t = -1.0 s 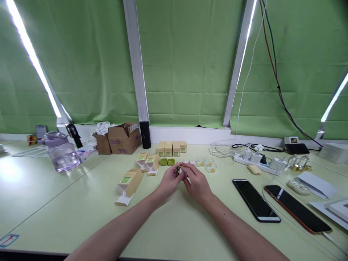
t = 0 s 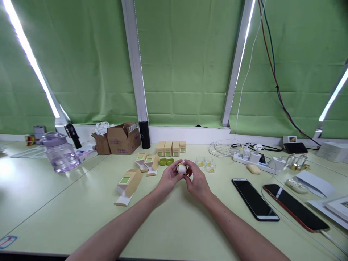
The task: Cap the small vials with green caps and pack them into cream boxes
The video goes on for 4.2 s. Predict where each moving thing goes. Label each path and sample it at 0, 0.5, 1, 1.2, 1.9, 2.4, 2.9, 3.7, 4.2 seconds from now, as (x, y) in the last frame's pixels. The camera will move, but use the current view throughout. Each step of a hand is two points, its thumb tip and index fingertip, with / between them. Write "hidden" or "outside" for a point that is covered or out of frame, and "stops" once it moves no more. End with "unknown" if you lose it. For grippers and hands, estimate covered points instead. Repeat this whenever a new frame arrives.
green cap: (181, 167) (184, 164) (184, 170) (183, 170) (175, 164) (172, 162) stops
small clear vial: (211, 167) (211, 167) (211, 167) (211, 167) (209, 166) (186, 176) (191, 163) (190, 164) (184, 171)
left hand: (185, 173)/(184, 161) (174, 171)/(180, 160) (179, 172)/(187, 164) (181, 173)/(186, 164) (176, 168)/(176, 159) (173, 166)/(172, 157) (173, 162)/(170, 158) (172, 160)/(171, 160) (174, 162)/(173, 162)
right hand: (186, 175)/(183, 162) (188, 164)/(188, 162) (190, 163)/(186, 172) (192, 163)/(188, 172) (217, 170)/(214, 168) (193, 182)/(189, 178) (195, 165)/(194, 160) (190, 165)/(192, 158) (183, 181)/(182, 163)

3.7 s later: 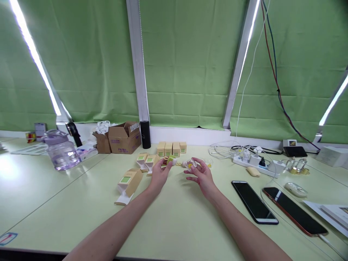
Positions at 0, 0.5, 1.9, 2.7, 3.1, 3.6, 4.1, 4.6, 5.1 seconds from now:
green cap: (169, 160) (171, 162) (178, 166) (179, 169) (179, 170) (182, 168) (183, 168) (185, 166) (191, 164)
small clear vial: (190, 165) (185, 172) (183, 173) (181, 175) (181, 175) (183, 173) (184, 173) (185, 170) (191, 168)
left hand: (173, 161)/(172, 160) (175, 162)/(174, 163) (180, 169)/(179, 164) (182, 172)/(180, 166) (182, 172)/(180, 166) (181, 171)/(180, 162) (182, 172)/(181, 165) (180, 170)/(179, 162) (179, 169)/(180, 164)
right hand: (191, 166)/(192, 159) (183, 182)/(183, 164) (183, 175)/(183, 166) (180, 179)/(182, 166) (180, 179)/(183, 166) (182, 176)/(186, 164) (183, 173)/(186, 166) (188, 169)/(188, 163) (196, 164)/(192, 161)

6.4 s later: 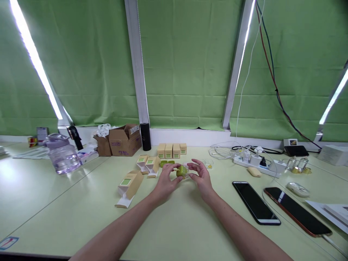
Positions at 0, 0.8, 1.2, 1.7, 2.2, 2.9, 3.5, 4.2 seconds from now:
green cap: (182, 172) (182, 178) stops
small clear vial: (184, 170) (182, 184) stops
cream box with green label: (129, 186) (129, 186) (129, 186) (130, 189) (131, 188) (173, 154) (196, 159) (189, 168)
left hand: (181, 177)/(181, 166) (182, 183)/(183, 175) (171, 171)/(172, 162) (140, 180)/(135, 168) (136, 185)/(134, 173) (175, 161)/(173, 150) (187, 175)/(191, 160) (179, 174)/(178, 158)
right hand: (190, 174)/(192, 161) (193, 171)/(195, 162) (194, 171)/(196, 163) (194, 171)/(196, 162) (194, 171)/(196, 162) (186, 171)/(186, 163) (190, 166)/(192, 160) (189, 175)/(192, 160)

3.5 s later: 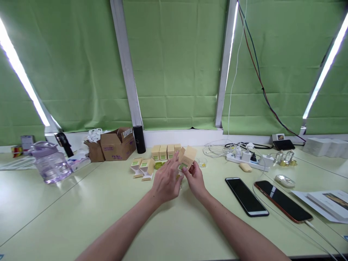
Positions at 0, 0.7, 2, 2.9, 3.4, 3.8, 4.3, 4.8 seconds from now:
cream box with green label: (186, 159) (180, 169) (161, 159) (173, 167) stops
left hand: (180, 176)/(183, 161) (173, 175)/(170, 160) (167, 168)/(160, 157) (169, 164)/(168, 161) (174, 173)/(173, 161) (174, 172)/(172, 163) stops
right hand: (183, 167)/(185, 161) (182, 175)/(184, 161) (183, 175)/(185, 161) (183, 174)/(177, 166) (182, 172)/(180, 162) (182, 173)/(179, 163) stops

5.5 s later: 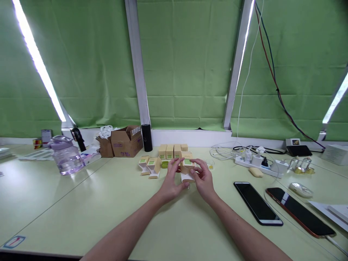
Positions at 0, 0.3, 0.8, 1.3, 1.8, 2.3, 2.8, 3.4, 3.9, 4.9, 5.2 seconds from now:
cream box with green label: (186, 166) (185, 166) (183, 164) (182, 166) (182, 166) (182, 165) (182, 165) (182, 165) (182, 164) (174, 159) (172, 162)
left hand: (191, 183)/(185, 159) (188, 178)/(183, 160) (184, 173)/(179, 161) (182, 172)/(178, 161) (182, 171)/(178, 162) (183, 171)/(178, 162) (182, 170)/(178, 163) (182, 170)/(178, 163) (182, 169)/(178, 163) (178, 165)/(171, 156) (174, 164)/(166, 157)
right hand: (191, 169)/(191, 161) (191, 169)/(189, 161) (191, 171)/(187, 163) (189, 173)/(186, 164) (188, 174)/(185, 165) (187, 173)/(185, 164) (186, 173)/(185, 165) (187, 172)/(185, 165) (188, 170)/(185, 165) (183, 186)/(177, 168) (186, 182)/(181, 171)

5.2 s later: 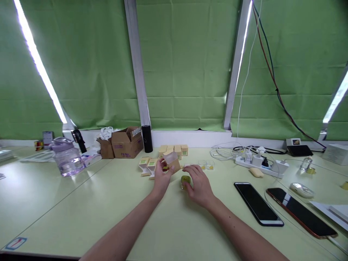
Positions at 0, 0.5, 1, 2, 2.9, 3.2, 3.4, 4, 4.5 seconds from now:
green cap: (185, 179) (193, 174) (194, 174) (194, 173) (191, 164) (190, 167) (188, 172) (186, 178) (186, 181)
small clear vial: (184, 185) (193, 179) (193, 179) hidden (189, 166) (187, 172) (186, 177) hidden hidden
cream box with green label: (172, 163) (182, 178) (183, 179) (184, 179) (187, 185) stops
left hand: (174, 165)/(167, 158) (180, 182)/(179, 168) (178, 175)/(180, 173) (175, 178)/(178, 166) (177, 180)/(182, 168) stops
right hand: (186, 183)/(181, 171) (196, 180)/(194, 173) (196, 180)/(194, 172) (196, 179)/(194, 173) (193, 169)/(191, 161) (191, 173)/(189, 166) (191, 178)/(188, 170) (191, 174)/(187, 176) (189, 176)/(186, 180)

